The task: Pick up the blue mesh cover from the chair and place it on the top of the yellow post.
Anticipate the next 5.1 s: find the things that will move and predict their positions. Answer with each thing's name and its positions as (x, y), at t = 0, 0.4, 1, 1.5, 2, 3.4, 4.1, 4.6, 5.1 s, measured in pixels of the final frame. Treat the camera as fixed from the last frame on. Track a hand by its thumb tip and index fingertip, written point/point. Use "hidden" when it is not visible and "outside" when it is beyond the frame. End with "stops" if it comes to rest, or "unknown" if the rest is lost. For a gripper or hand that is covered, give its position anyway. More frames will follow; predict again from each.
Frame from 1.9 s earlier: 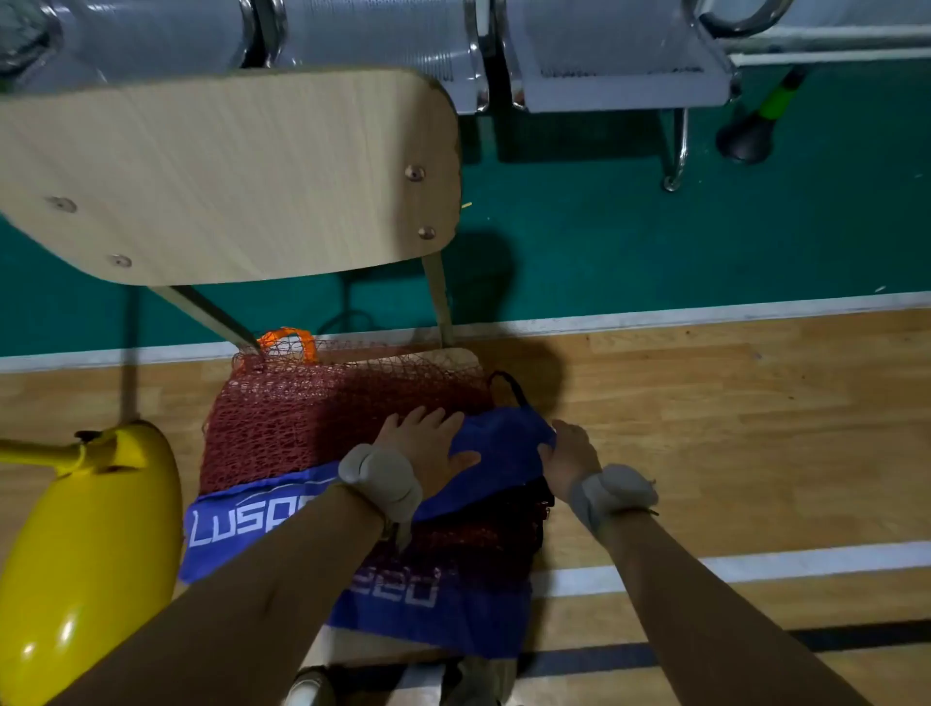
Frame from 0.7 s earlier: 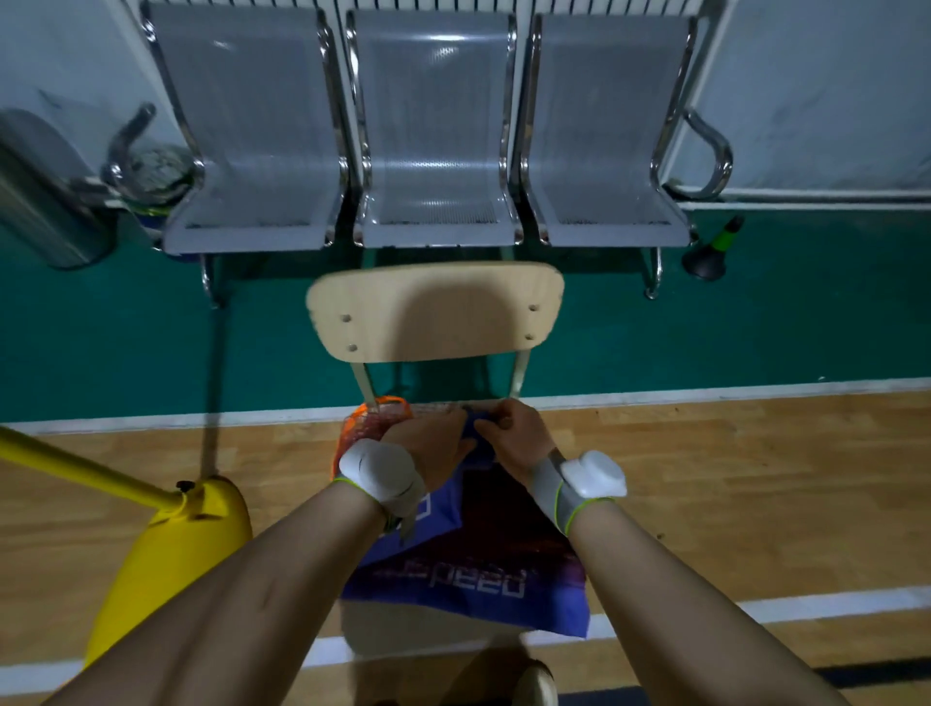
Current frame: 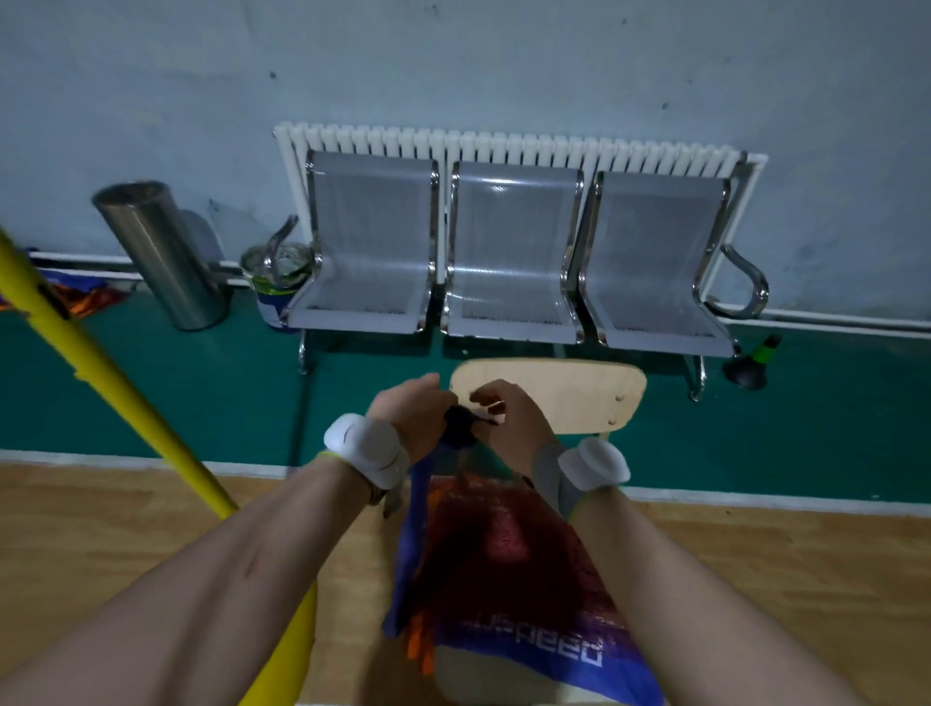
red mesh net with blue sleeve cover: (495, 560) (443, 530) (257, 504) (58, 364) outside outside outside outside outside
left hand: (451, 410)/(450, 408) (400, 346)/(377, 356) (250, 305)/(220, 343) (19, 226)/(2, 212) outside unknown
right hand: (478, 425)/(471, 403) (428, 374)/(434, 384) (236, 354)/(233, 351) (120, 212)/(118, 205) outside unknown

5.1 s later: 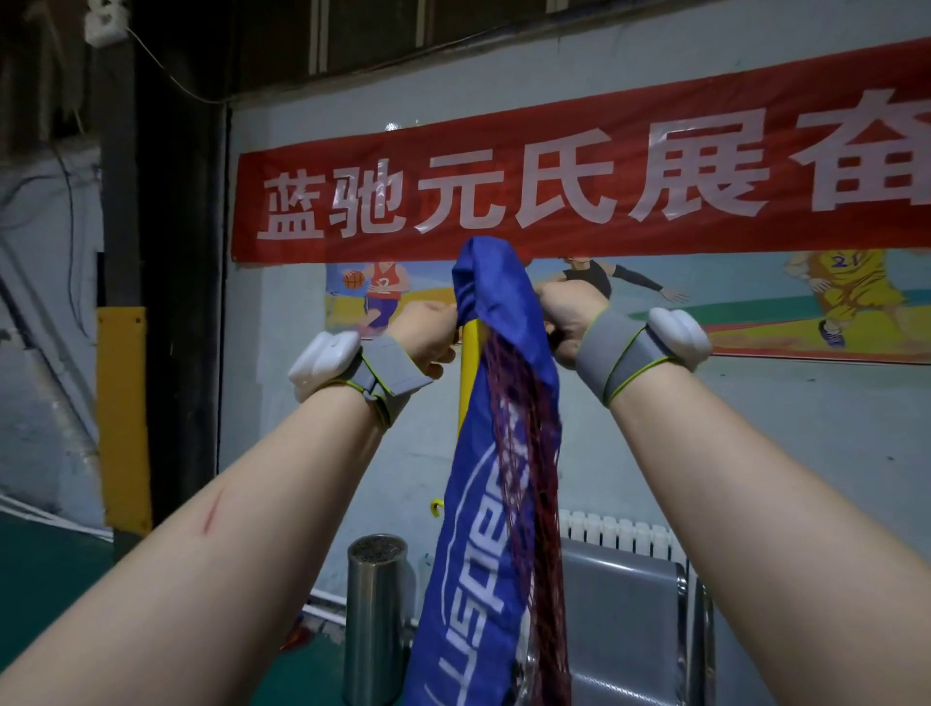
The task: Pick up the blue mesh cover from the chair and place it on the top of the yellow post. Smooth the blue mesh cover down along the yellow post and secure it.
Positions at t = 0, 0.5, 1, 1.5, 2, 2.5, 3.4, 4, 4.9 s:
red mesh net with blue sleeve cover: (495, 466) (502, 495) (497, 511) (554, 483) (524, 462) (519, 437) (506, 399) (493, 430) (491, 441)
left hand: (459, 310)/(458, 323) (462, 314)/(457, 342) (468, 316)/(453, 341) (469, 316)/(467, 324) (463, 305)/(459, 316) (458, 361)/(447, 374) (460, 337)/(456, 346) (453, 443)/(442, 456) (459, 411)/(455, 427)
right hand: (519, 307)/(528, 303) (509, 314)/(522, 318) (524, 333)/(529, 357) (534, 322)/(526, 331) (514, 329)/(521, 321) (520, 377)/(522, 382) (521, 336)/(519, 344) (503, 432)/(516, 444) (521, 418)/(521, 424)

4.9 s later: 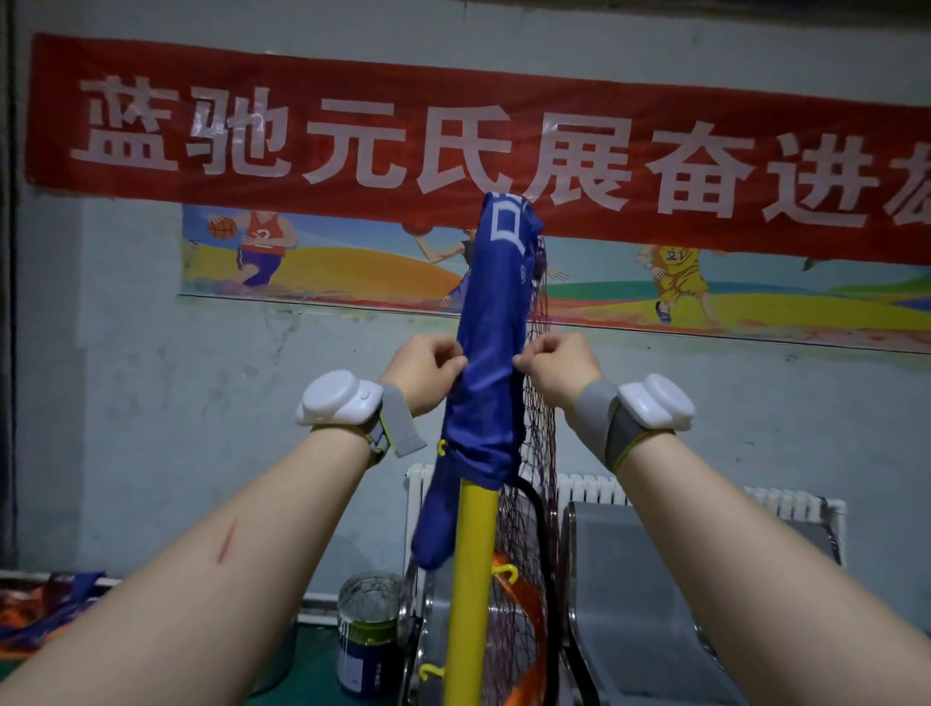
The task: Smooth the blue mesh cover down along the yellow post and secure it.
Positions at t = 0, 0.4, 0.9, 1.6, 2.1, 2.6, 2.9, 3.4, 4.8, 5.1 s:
red mesh net with blue sleeve cover: (492, 386) (486, 376) (487, 376) (493, 372) (494, 373) (492, 368) (496, 363) (493, 365) (498, 375) (499, 374)
left hand: (458, 360)/(459, 373) (447, 335)/(460, 344) (461, 310)/(465, 322) (456, 329)/(470, 337) (463, 313)/(465, 325) (443, 372)/(454, 383) (455, 301)/(464, 296) (463, 337)/(464, 347) (454, 358)/(457, 365) (444, 352)/(461, 354)
right hand: (515, 365)/(525, 368) (532, 339)/(533, 348) (520, 320)/(518, 333) (539, 342)/(539, 348) (523, 321)/(522, 329) (521, 377)/(535, 393) (539, 306)/(543, 316) (534, 350)/(529, 368) (527, 364)/(548, 371) (533, 351)/(551, 360)

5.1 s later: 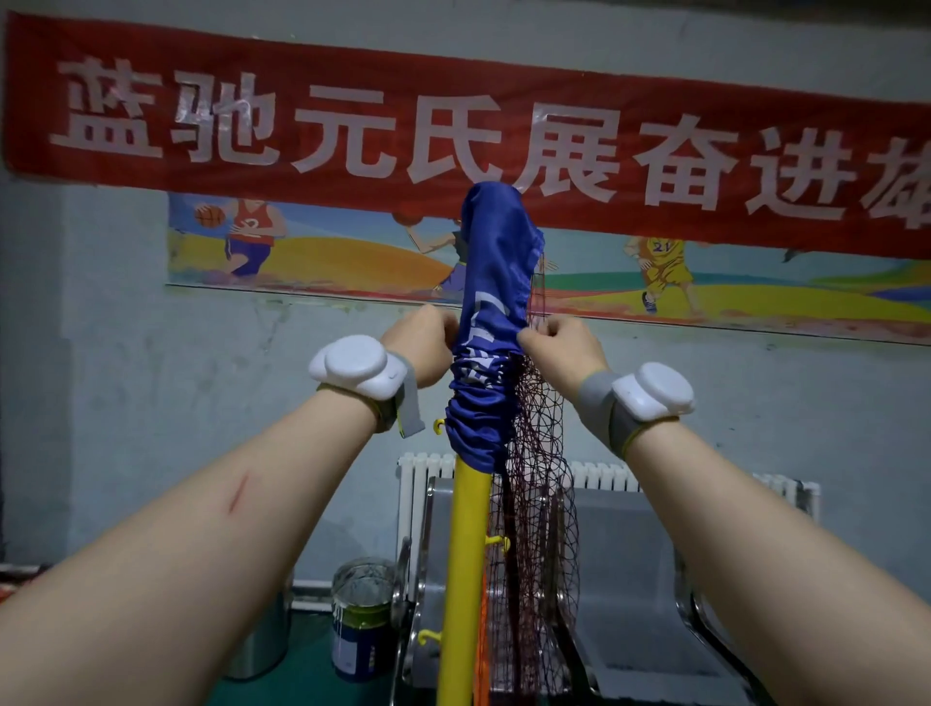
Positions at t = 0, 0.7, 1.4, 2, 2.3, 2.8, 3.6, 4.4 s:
left hand: (440, 337)/(455, 338) (461, 278)/(464, 283) (443, 338)/(452, 343) (457, 278)/(461, 291) (451, 313)/(457, 325) (447, 317)/(451, 340) (437, 396)/(443, 407) (429, 409)/(454, 413)
right hand: (523, 335)/(540, 343) (518, 305)/(517, 316) (516, 337)/(519, 343) (519, 279)/(520, 277) (523, 310)/(518, 307) (526, 332)/(521, 328) (535, 359)/(508, 348) (480, 397)/(474, 390)

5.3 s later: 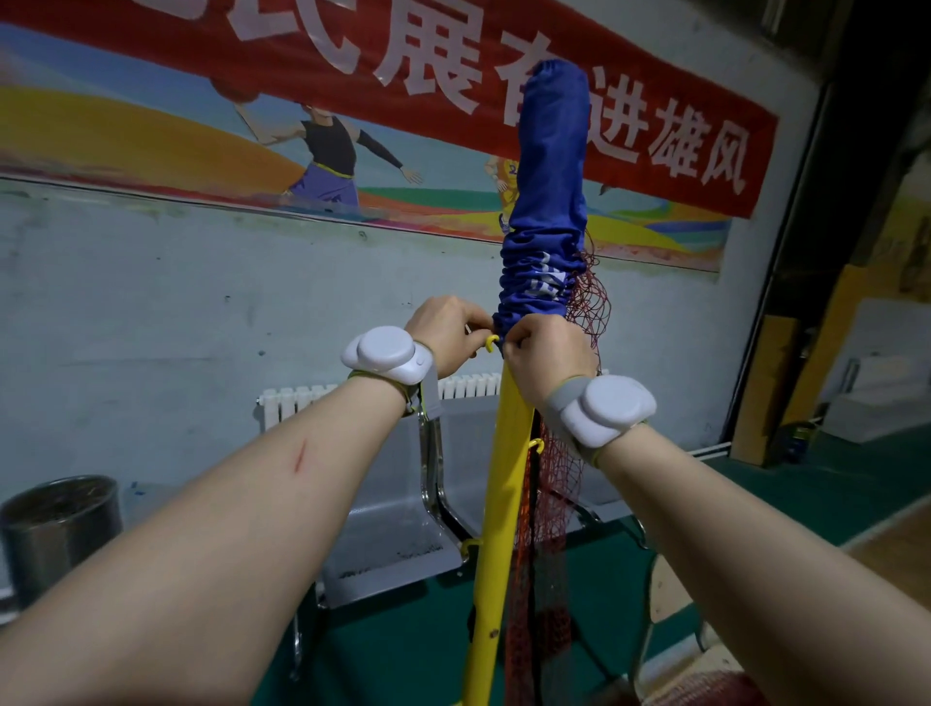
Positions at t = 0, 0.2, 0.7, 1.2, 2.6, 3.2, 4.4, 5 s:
red mesh net with blue sleeve cover: (547, 262) (542, 263) (542, 262) (542, 261) (544, 253) (542, 254) (537, 290) (532, 307)
left hand: (485, 328)/(493, 334) (478, 329)/(486, 334) (475, 337)/(479, 343) (474, 323)/(478, 329) (489, 336)/(501, 335) (476, 343)/(478, 349) (487, 366)/(483, 379) (477, 404)/(479, 410)
right hand: (513, 337)/(503, 341) (508, 338)/(494, 343) (501, 339)/(492, 343) (515, 333)/(514, 331) (518, 318)/(509, 315) (506, 327)/(502, 333) (549, 348)/(540, 351) (544, 386)/(536, 388)

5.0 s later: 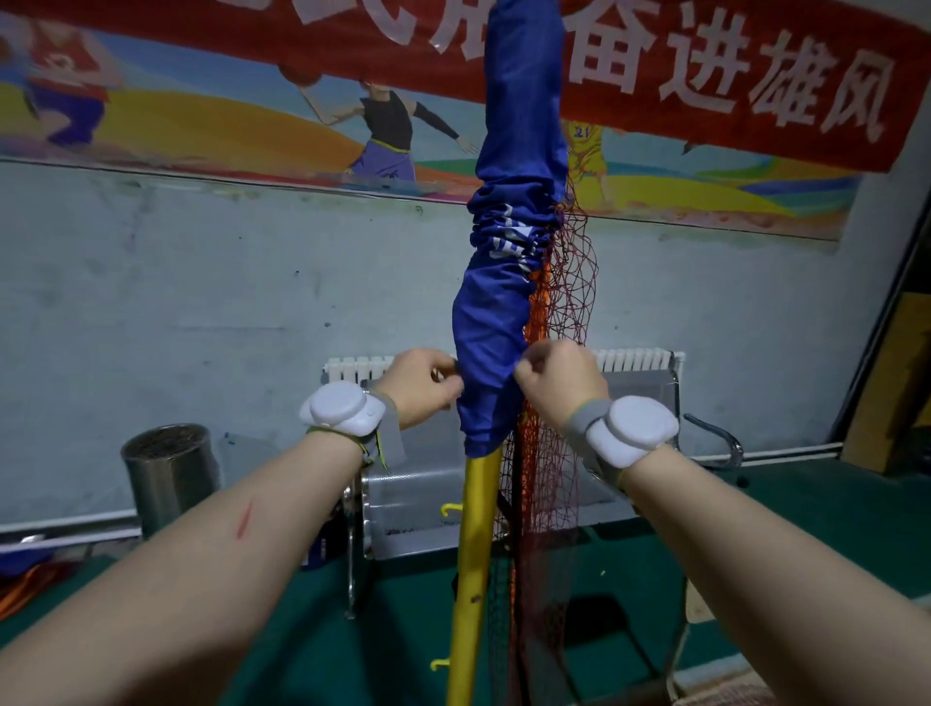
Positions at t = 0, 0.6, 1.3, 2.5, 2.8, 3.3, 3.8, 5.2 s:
left hand: (454, 369)/(459, 376) (457, 385)/(452, 399) (460, 324)/(464, 331) (459, 341)/(455, 352) (459, 379)/(458, 386) (466, 347)/(460, 365) (463, 326)/(456, 331) (496, 399)/(486, 436)
right hand: (524, 353)/(520, 356) (523, 369)/(517, 375) (528, 321)/(524, 323) (526, 344)/(524, 358) (529, 373)/(526, 392) (525, 349)/(526, 368) (533, 321)/(536, 334) (551, 418)/(553, 440)

